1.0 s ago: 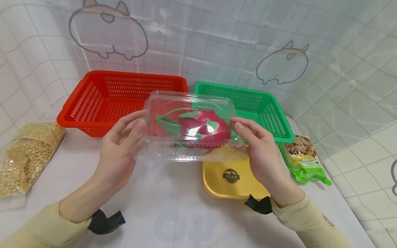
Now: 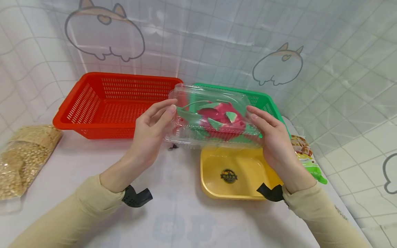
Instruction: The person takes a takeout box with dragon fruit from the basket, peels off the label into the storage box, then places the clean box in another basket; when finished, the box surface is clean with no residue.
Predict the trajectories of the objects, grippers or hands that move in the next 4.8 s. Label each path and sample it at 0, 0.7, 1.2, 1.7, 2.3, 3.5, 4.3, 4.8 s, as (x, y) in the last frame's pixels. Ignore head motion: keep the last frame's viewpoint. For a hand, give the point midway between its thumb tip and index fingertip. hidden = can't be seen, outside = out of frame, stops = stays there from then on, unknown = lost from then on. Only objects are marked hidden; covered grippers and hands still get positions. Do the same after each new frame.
clear plastic takeout box with dragon fruit: (215, 117) (228, 114) (231, 109) (234, 108) (234, 113) stops
left hand: (168, 105) (187, 100) (195, 92) (204, 91) (213, 104) (218, 113) (214, 111) (214, 111)
right hand: (245, 110) (256, 105) (260, 100) (258, 99) (252, 108) (249, 113) stops

